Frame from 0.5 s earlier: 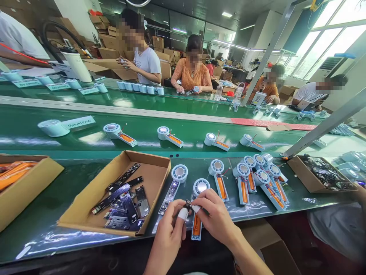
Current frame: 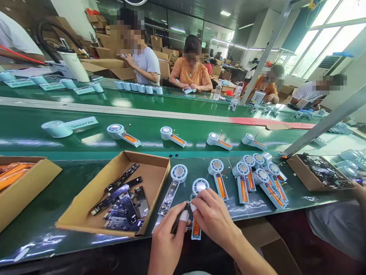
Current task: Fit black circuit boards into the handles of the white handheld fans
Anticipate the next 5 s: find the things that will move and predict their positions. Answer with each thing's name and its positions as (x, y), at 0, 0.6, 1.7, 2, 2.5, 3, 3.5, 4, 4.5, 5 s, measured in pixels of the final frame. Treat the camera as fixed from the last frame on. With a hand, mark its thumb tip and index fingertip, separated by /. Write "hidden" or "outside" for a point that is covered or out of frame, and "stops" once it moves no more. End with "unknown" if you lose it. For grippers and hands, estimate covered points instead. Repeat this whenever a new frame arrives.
black circuit board: (180, 216) (180, 216) (181, 213) (181, 212) (178, 221) (179, 220) (177, 220) (179, 217) (188, 213) (205, 216)
left hand: (184, 217)/(187, 206) (182, 215)/(188, 204) (172, 221)/(192, 207) (178, 216)/(185, 199) (181, 217)/(188, 210) stops
right hand: (199, 204)/(193, 211) (197, 204)/(191, 209) (196, 201)/(193, 197) (194, 204)/(189, 204) (196, 207)/(188, 209) (196, 206)/(188, 209) (196, 207)/(188, 208) (192, 206)/(183, 207) (190, 206)/(185, 203) (196, 219)/(195, 217)

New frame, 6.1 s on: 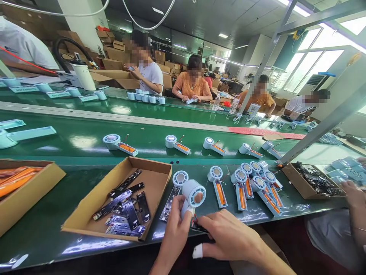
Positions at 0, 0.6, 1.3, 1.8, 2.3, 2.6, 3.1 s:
white handheld fan: (191, 202) (195, 208) (194, 201) (190, 199) (191, 200) (188, 198) (203, 190)
black circuit board: (198, 225) (204, 222) (202, 214) (200, 215) (201, 215) (192, 215) (204, 197)
left hand: (191, 207)/(189, 200) (195, 216)/(192, 203) (191, 206)/(190, 198) (188, 206)/(185, 197) (189, 208)/(187, 197) (188, 205)/(184, 196) (182, 204)/(182, 197)
right hand: (197, 234)/(203, 234) (200, 209)/(204, 230) (205, 221)/(202, 202) (200, 221)/(196, 202) (202, 222)/(198, 202) (196, 225)/(191, 199) (205, 213)/(204, 190)

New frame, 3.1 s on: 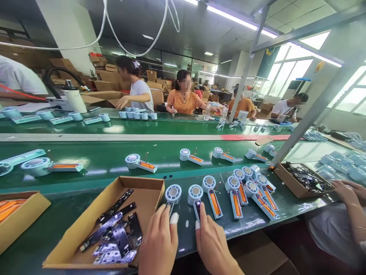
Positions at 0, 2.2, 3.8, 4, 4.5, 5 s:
white handheld fan: (171, 201) (217, 151) stops
white handheld fan: (197, 202) (219, 150) stops
white handheld fan: (212, 193) (212, 193) (188, 205) (185, 203) (179, 223) (180, 218)
black circuit board: hidden hidden (146, 219) (170, 216) (161, 229) (155, 248)
white handheld fan: (140, 163) (154, 161) (197, 194) stops
white handheld fan: (190, 157) (164, 156) (211, 192) stops
left hand: (176, 219)/(176, 212) (177, 223)/(181, 217) (149, 221)/(148, 218) (173, 216)/(174, 216) (163, 231)/(158, 221) (168, 241)/(165, 245)
right hand: (201, 227)/(198, 201) (158, 170)/(163, 165) (198, 224)/(189, 214) (190, 211)/(184, 210) (181, 229)/(173, 228) (180, 222)/(172, 225)

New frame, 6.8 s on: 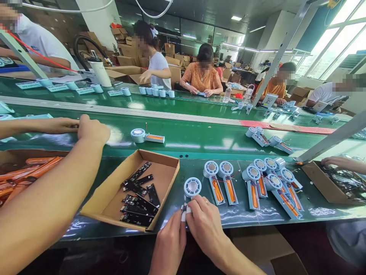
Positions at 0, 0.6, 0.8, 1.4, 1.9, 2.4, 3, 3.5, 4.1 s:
black circuit board: (183, 209) (184, 211) (185, 210) (177, 209) (179, 208) (178, 215) (177, 217) (176, 217) (173, 219)
left hand: (182, 218)/(188, 213) (180, 214)/(191, 211) (180, 215)/(189, 210) (176, 212)/(177, 205) (176, 216)/(183, 210) (183, 213)/(186, 208) stops
right hand: (194, 208)/(188, 214) (192, 205)/(184, 207) (196, 207)/(187, 202) (202, 219)/(185, 222) (192, 206)/(186, 208) (192, 207)/(185, 209) (193, 205)/(187, 212) (195, 207)/(189, 210) (192, 205)/(183, 207)

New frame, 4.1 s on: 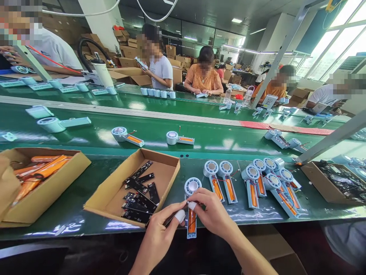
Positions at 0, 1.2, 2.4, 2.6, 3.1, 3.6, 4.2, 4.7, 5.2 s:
black circuit board: (173, 216) (176, 213) (179, 215) (180, 215) (209, 228) (208, 203) (199, 214) (198, 223) (199, 217)
left hand: (181, 212)/(188, 205) (178, 213)/(181, 203) (181, 211)/(192, 203) (183, 215)/(192, 204) (198, 215)/(197, 212) unknown
right hand: (192, 203)/(183, 205) (192, 203)/(187, 203) (190, 203)/(183, 206) (191, 203)/(185, 207) (195, 216)/(192, 215) (200, 206)/(201, 195) (203, 215)/(204, 217) (193, 214)/(202, 237) (198, 220)/(195, 215)

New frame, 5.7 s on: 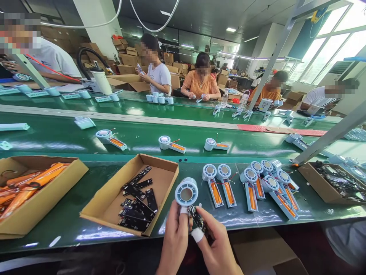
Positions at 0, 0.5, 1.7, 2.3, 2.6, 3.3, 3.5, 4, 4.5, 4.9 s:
white handheld fan: (186, 204) (189, 199) (189, 197) (193, 192) stops
black circuit board: (198, 222) (195, 214) (192, 211) (197, 204) (193, 202) stops
white handheld fan: (212, 182) (212, 182) (212, 182) (212, 182) (212, 182) (213, 185) (214, 191) (213, 197) (213, 204) (213, 205)
black circuit board: hidden hidden hidden hidden (144, 174) (133, 171) (155, 188) (195, 213) (191, 211) (193, 214)
left hand: (187, 207)/(186, 201) (189, 207)/(183, 196) (187, 201)/(188, 198) (187, 201)/(189, 203) (136, 184)/(141, 186) (133, 174)/(133, 173) (153, 189)/(157, 187) (203, 218)/(200, 213) (199, 214)/(193, 203) (190, 212)/(195, 199)
right hand: (195, 230)/(194, 209) (197, 223)/(192, 200) (193, 219)/(189, 200) (197, 214)/(197, 191) (213, 201)/(208, 192) (217, 189)/(210, 191) (220, 197)/(212, 197) (216, 203)/(209, 205) (212, 211)/(203, 206) (214, 214)/(204, 209)

